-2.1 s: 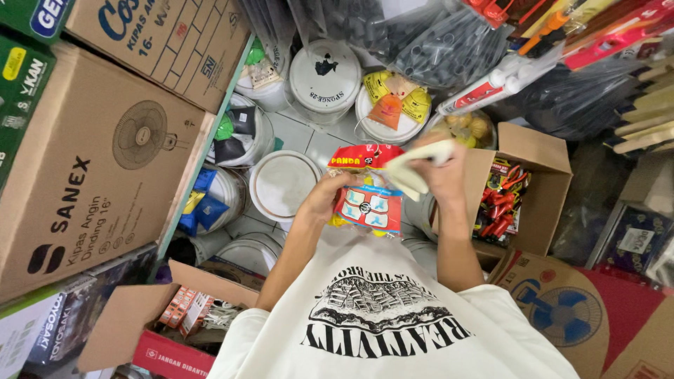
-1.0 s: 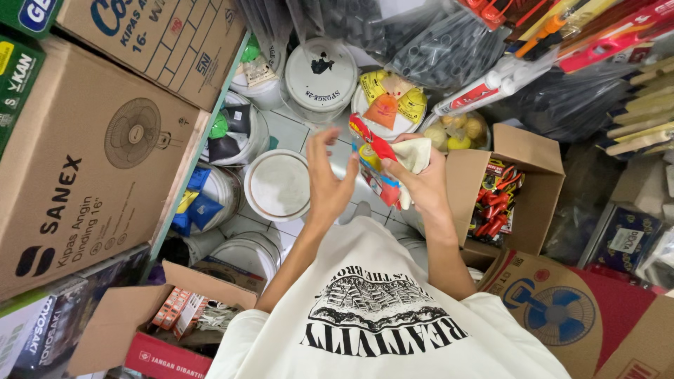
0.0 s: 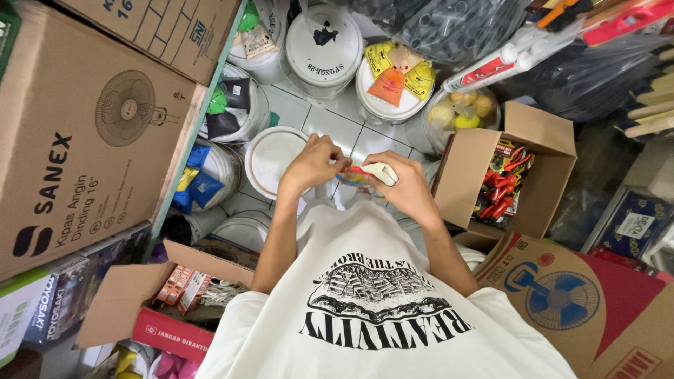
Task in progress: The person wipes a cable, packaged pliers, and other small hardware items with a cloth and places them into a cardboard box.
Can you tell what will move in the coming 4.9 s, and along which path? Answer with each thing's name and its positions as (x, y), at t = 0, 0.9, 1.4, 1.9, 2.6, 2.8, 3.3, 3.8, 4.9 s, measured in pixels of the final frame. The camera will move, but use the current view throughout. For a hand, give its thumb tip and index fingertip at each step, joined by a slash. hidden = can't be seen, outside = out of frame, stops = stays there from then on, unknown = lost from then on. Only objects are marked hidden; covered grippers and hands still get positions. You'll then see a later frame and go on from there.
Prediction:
cream wiping cloth: (380, 174) (372, 177) (406, 131) (394, 123) (337, 61) (318, 4) outside outside outside
red and yellow Panda packet: (356, 176) (351, 146) (360, 155) (353, 134) (322, 102) (307, 65) outside outside outside
left hand: (347, 161)/(340, 164) (332, 122)/(335, 121) (331, 121)/(332, 121) (349, 117)/(352, 118) (309, 57)/(298, 60) (290, 14)/(277, 8) outside outside outside
right hand: (368, 177)/(367, 162) (357, 176)/(365, 160) (392, 115)/(408, 113) (389, 120)/(396, 100) (310, 60)/(310, 51) (293, 1)/outside outside outside outside

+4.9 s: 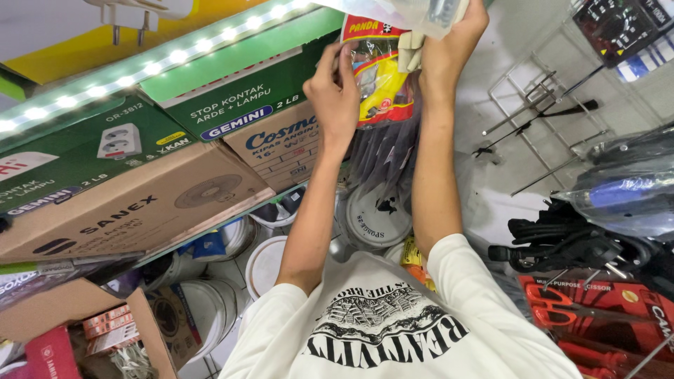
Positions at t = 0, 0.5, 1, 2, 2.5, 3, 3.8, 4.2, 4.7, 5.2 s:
cream wiping cloth: (411, 51) (423, 88) (377, 249) outside outside outside outside outside outside outside
red and yellow Panda packet: (379, 74) (376, 68) (369, 100) stops
left hand: (348, 50)/(352, 42) (349, 101)/(331, 75) (357, 249)/(360, 242) outside outside outside outside outside outside outside
right hand: (433, 6)/(441, 1) (423, 65)/(431, 59) (388, 238)/(385, 235) outside outside outside outside outside outside outside

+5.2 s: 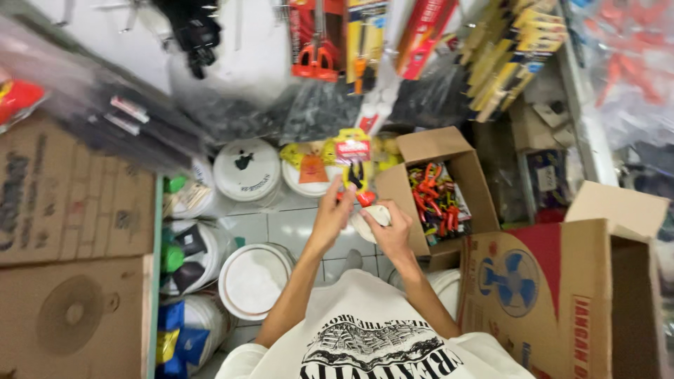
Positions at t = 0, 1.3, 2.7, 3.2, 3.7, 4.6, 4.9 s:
cream wiping cloth: (372, 220) (286, 284) (288, 274) (292, 295) (262, 317) (268, 314) (278, 327)
red-handled pliers on yellow card: (356, 174) (285, 286) (274, 319) (274, 289) (248, 289) (246, 294) (238, 297)
left hand: (352, 187)/(349, 174) (270, 296)/(277, 276) (272, 333)/(268, 303) (258, 289)/(268, 272) (244, 297)/(255, 267) (237, 295)/(260, 275) (225, 294)/(249, 279)
right hand: (361, 212)/(374, 205) (281, 274)/(290, 262) (278, 267)/(287, 257) (291, 284)/(284, 284) (258, 316)/(263, 304) (259, 310)/(260, 303) (274, 324)/(271, 314)

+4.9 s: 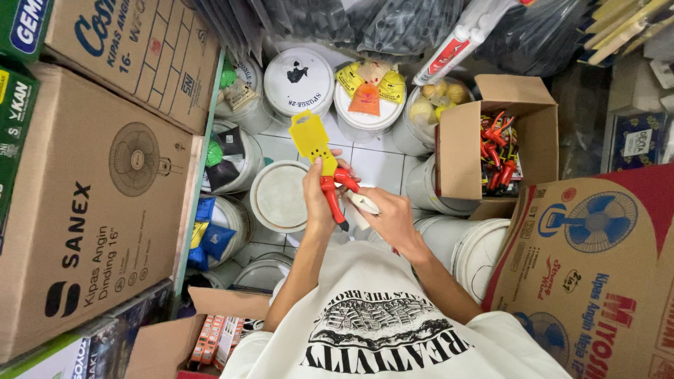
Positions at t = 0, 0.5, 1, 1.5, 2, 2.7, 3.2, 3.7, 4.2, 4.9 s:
cream wiping cloth: (361, 205) (368, 201) (386, 161) (381, 173) (444, 176) (528, 121) (624, 25) outside outside outside
red-handled pliers on yellow card: (325, 166) (347, 165) (372, 191) (363, 188) (388, 175) (485, 120) (557, 39) outside outside outside
left hand: (317, 158)/(338, 153) (341, 156)/(356, 149) (361, 179)/(375, 172) (357, 177)/(371, 178) (391, 169)/(400, 160) (491, 94)/(494, 82) outside outside outside outside
right hand: (356, 203)/(357, 190) (358, 190)/(363, 181) (380, 149)/(392, 142) (376, 163)/(386, 154) (441, 166)/(454, 150) (522, 94)/(520, 99) outside outside outside outside

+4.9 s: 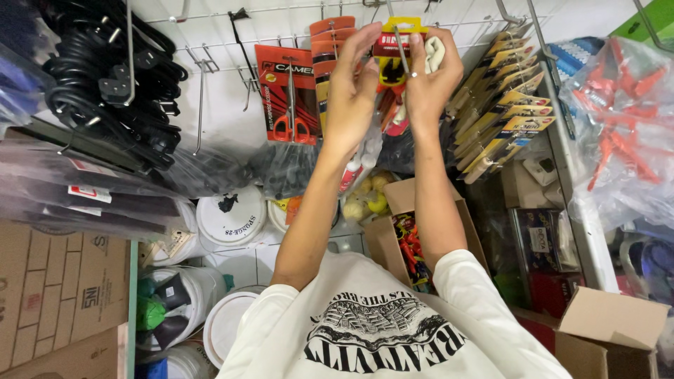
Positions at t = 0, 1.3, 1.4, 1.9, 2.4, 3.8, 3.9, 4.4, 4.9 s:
cream wiping cloth: (431, 58) (401, 174) (399, 203) (443, 292) (436, 292) (442, 305) (442, 310) (433, 263) (377, 246)
red-handled pliers on yellow card: (395, 66) (381, 47) (381, 47) (381, 47) (381, 47) (381, 47) (381, 47) hidden hidden
red-handled pliers on yellow card: hidden hidden hidden hidden hidden (447, 234) (445, 231) (405, 224) (363, 214)
left hand: (373, 65)/(376, 29) (392, 164)/(391, 140) (389, 195)/(392, 176) (415, 259)/(423, 253) (420, 245)/(423, 246) (448, 244)/(450, 236) (447, 242)/(450, 233) (405, 244)/(406, 231) (365, 233)/(370, 219)
right hand: (416, 33)/(417, 38) (410, 154)/(402, 142) (411, 182)/(401, 172) (444, 272)/(441, 271) (432, 280)/(439, 277) (456, 286)/(452, 280) (460, 291)/(450, 287) (435, 258)/(450, 245) (370, 249)/(377, 236)

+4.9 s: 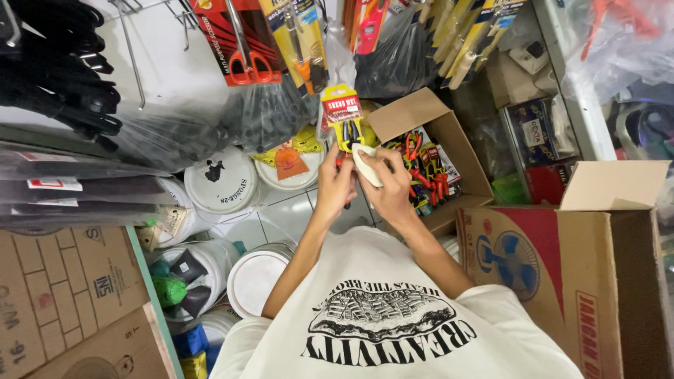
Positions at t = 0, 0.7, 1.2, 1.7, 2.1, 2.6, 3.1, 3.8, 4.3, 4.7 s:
cream wiping cloth: (365, 164) (325, 169) (337, 170) (344, 199) (336, 217) (334, 222) (352, 220) (320, 208) (298, 201) (312, 191)
red-handled pliers on yellow card: (347, 137) (294, 127) (311, 134) (323, 148) (317, 161) (312, 167) (274, 156) (290, 180) (297, 181) (296, 187)
left hand: (352, 156)/(354, 141) (300, 142)/(301, 136) (310, 151)/(309, 142) (316, 165)/(315, 157) (312, 176)/(311, 165) (305, 187)/(308, 174) (274, 172)/(275, 161) (292, 199)/(284, 178) (295, 207)/(288, 180) (297, 209)/(288, 181)
right hand: (360, 170)/(363, 154) (331, 184)/(318, 171) (343, 151)/(332, 141) (348, 183)/(333, 192) (344, 189)/(327, 181) (332, 197)/(322, 213) (355, 202)/(343, 206) (307, 203)/(315, 197) (291, 198)/(299, 185) (300, 188)/(307, 177)

